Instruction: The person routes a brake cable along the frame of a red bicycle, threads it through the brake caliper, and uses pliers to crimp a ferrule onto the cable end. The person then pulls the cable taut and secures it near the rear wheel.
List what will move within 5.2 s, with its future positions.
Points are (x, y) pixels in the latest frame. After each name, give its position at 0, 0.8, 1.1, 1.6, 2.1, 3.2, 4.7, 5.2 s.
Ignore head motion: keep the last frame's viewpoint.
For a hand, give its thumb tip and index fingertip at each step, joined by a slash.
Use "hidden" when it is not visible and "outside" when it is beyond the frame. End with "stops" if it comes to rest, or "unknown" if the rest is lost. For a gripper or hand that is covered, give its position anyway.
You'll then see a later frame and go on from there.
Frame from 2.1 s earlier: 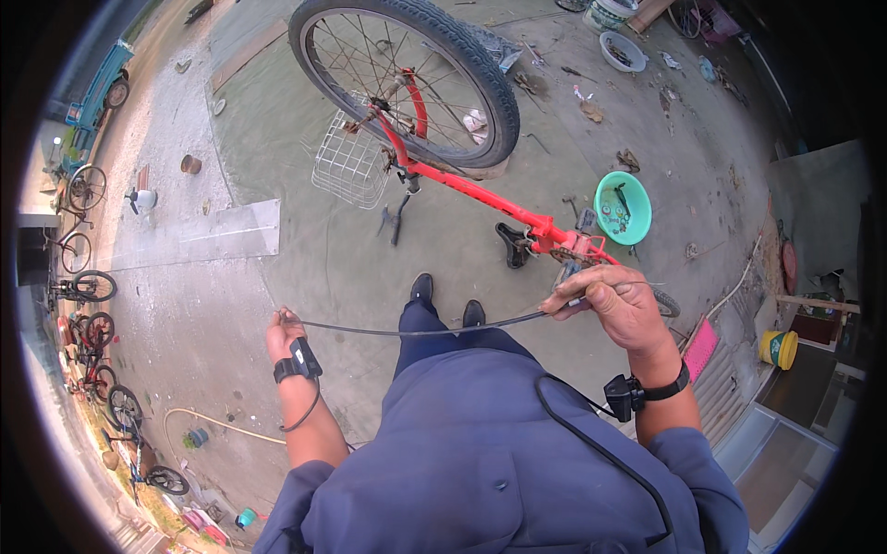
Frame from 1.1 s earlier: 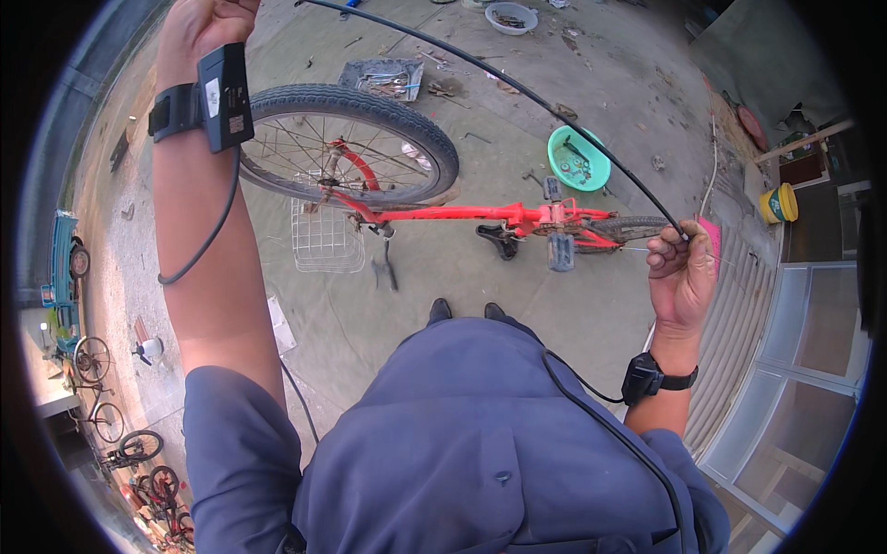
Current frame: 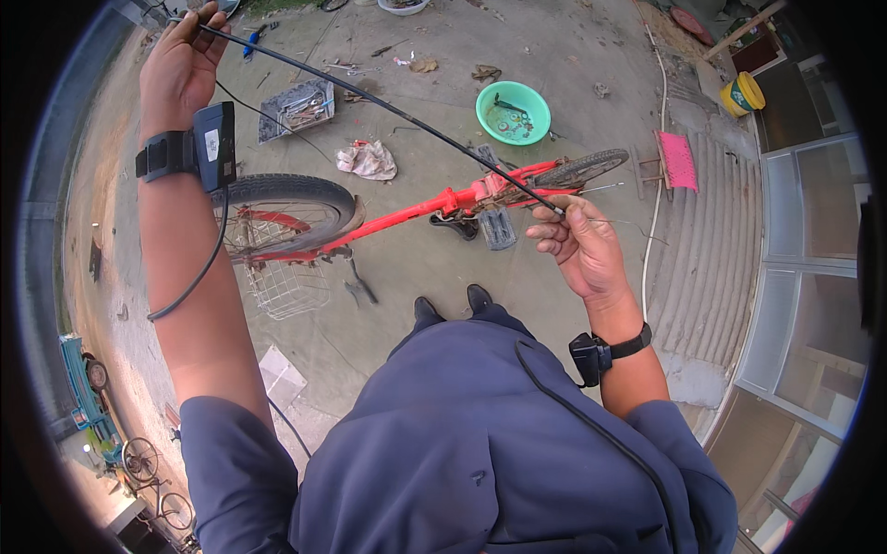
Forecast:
black brake cable: (391, 108) (407, 233) (415, 235) (424, 248) (413, 246) (370, 298) (355, 255) (355, 255)
left hand: (187, 19)/(198, 13) (425, 272)/(410, 266) (430, 300)/(420, 295) (433, 315)/(432, 310) (442, 309)/(441, 306) (451, 411)/(442, 409) (597, 252)/(583, 250) (616, 221)/(603, 224)
right hand: (578, 206)/(550, 196) (466, 262)/(461, 261) (463, 287)/(454, 271) (461, 309)/(449, 299) (452, 308)/(435, 295) (632, 324)/(630, 312) (716, 203)/(710, 202) (706, 170)/(702, 173)

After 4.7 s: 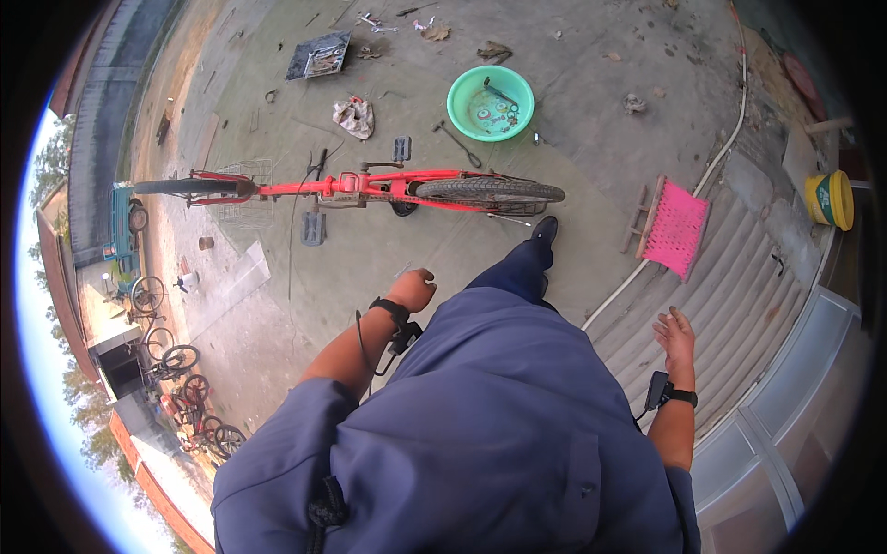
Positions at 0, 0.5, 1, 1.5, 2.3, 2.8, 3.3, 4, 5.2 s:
pink woven folding stool: (674, 226) (674, 226) (674, 226) (671, 222) (724, 157) (699, 24) outside outside (264, 87)
left hand: (430, 286)/(427, 276) (467, 265)/(461, 261) (487, 311)/(479, 311) (499, 305)/(489, 307) (550, 203)/(542, 210) (526, 103)/(523, 113) (557, 66)/(557, 79) (456, 38)/(465, 51) (295, 109)/(277, 125)
right hand: (669, 315)/(670, 308) (693, 263)/(693, 263) (688, 265)/(697, 274) (680, 256)/(678, 263) (747, 183)/(748, 193) (724, 31)/(731, 51) outside outside (285, 87)/(285, 88)

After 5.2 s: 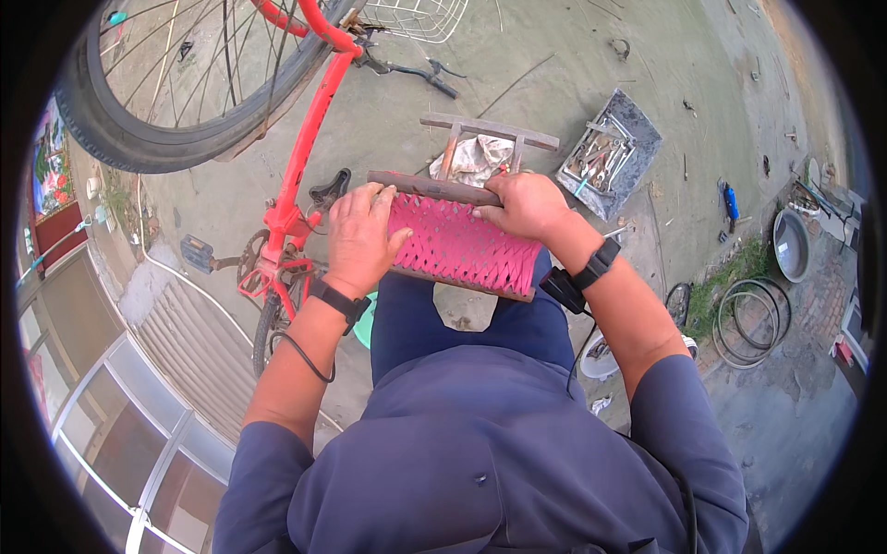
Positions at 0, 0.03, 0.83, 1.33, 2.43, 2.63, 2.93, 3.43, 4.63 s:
pink woven folding stool: (457, 241) (465, 236) (487, 234) (487, 259) (434, 202) stops
red-handled needle-nose pliers: (500, 171) (500, 171) (500, 171) (500, 171) (503, 188) (514, 174) (519, 128) (433, 133) (344, 142)
stained white rag: (474, 158) (474, 158) (474, 158) (474, 158) (474, 158) (474, 158) (475, 155) (451, 170) (451, 170)
left hand: (401, 235)/(390, 189) (406, 231)/(397, 186) (457, 260)/(456, 245) (457, 281)/(453, 270) (455, 187)/(449, 179) (448, 184)/(442, 178) (449, 167)/(443, 157) (449, 186)/(416, 155) (362, 166)/(357, 145)
right hand: (479, 216)/(493, 200) (482, 214)/(494, 198) (485, 249)/(487, 237) (503, 198)/(508, 201) (499, 187)/(500, 187) (508, 173)/(508, 175) (515, 126)/(519, 129) (431, 150)/(440, 143) (352, 125)/(357, 122)

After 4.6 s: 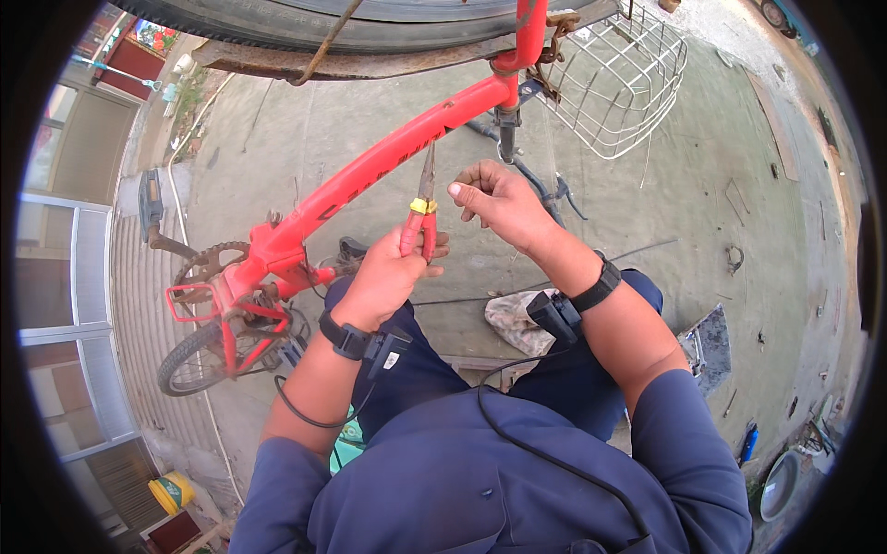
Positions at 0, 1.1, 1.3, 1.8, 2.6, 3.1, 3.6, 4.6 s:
red-handled needle-nose pliers: (423, 209) (406, 157) (406, 145) (401, 141) (395, 137) (387, 131) (385, 130) (374, 134)
left hand: (427, 258)/(436, 224) (398, 196)/(406, 175) (392, 182)/(403, 165) (384, 133)/(395, 152) (397, 158)/(384, 143) (370, 172)/(377, 122) (361, 158)/(370, 124) (349, 156)/(363, 114)
right hand: (450, 190)/(458, 192) (480, 126)/(478, 133) (481, 126)/(478, 132) (457, 139)/(453, 147) (406, 137)/(395, 147) (401, 130)/(395, 147) (422, 125)/(408, 143) (435, 124)/(421, 142)

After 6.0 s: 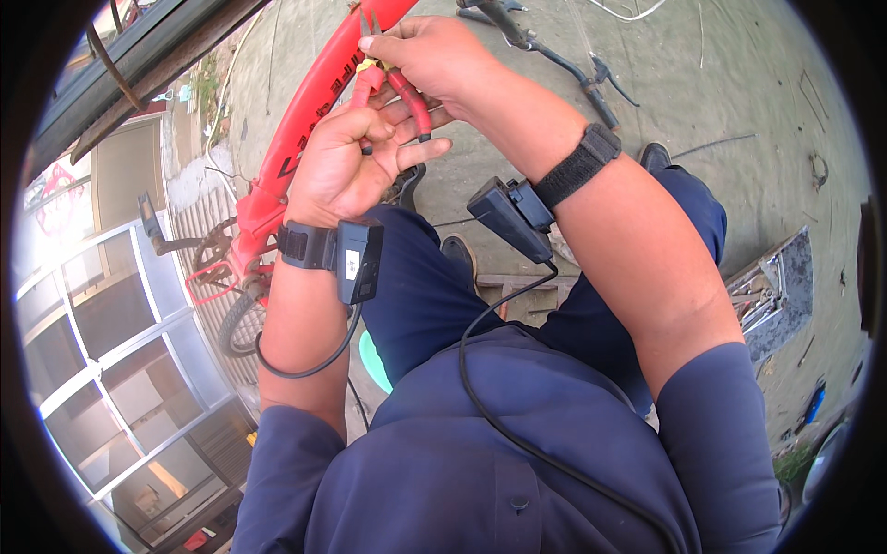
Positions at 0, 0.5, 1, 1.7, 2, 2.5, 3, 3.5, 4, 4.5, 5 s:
red-handled needle-nose pliers: (374, 66) (369, 71) (373, 70) (402, 65) (409, 59) (404, 60) (381, 66) (313, 78) (310, 72) (308, 63) (304, 61)
left hand: (387, 125)/(404, 63) (392, 131)/(406, 75) (395, 115)/(390, 87) (456, 74)/(423, 63) (469, 66)/(433, 57) (458, 71)/(424, 78) (401, 106)/(400, 94) (298, 123)/(288, 86) (292, 111)/(286, 90) (286, 101)/(288, 75) (284, 98)/(294, 87)
right hand: (359, 44)/(370, 60) (358, 47)/(367, 64) (365, 46)/(361, 63) (392, 39)/(397, 42) (396, 35)/(403, 38) (393, 35)/(402, 45) (374, 42)/(379, 53) (333, 54)/(324, 68) (334, 48)/(323, 62) (335, 37)/(327, 54) (346, 35)/(340, 52)

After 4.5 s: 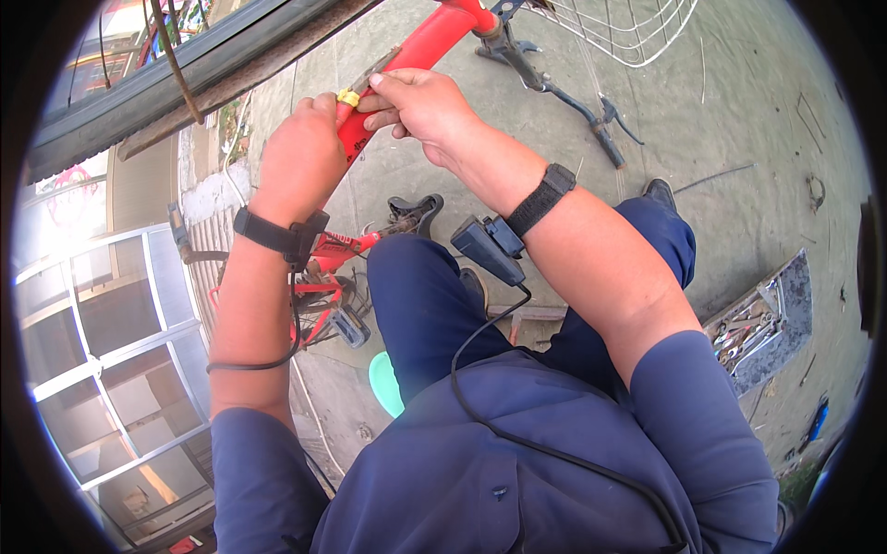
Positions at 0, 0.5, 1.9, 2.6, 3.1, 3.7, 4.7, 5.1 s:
red-handled needle-nose pliers: (348, 97) (344, 95) (347, 94) (358, 101) (360, 101) (360, 100) (357, 98) (365, 109)
left hand: (325, 131)/(327, 106) (324, 127)/(333, 118) (322, 126)/(321, 109) (339, 136)/(325, 104) (344, 137)/(331, 109) (342, 133)/(334, 122) (341, 134)/(336, 126) (353, 150)/(343, 126)
right hand: (375, 76)/(366, 90) (385, 75)/(378, 89) (398, 72)/(390, 86) (391, 73)/(384, 87) (378, 79)/(374, 89) (377, 75)/(376, 89) (368, 80)/(369, 98) (364, 96)/(362, 115)

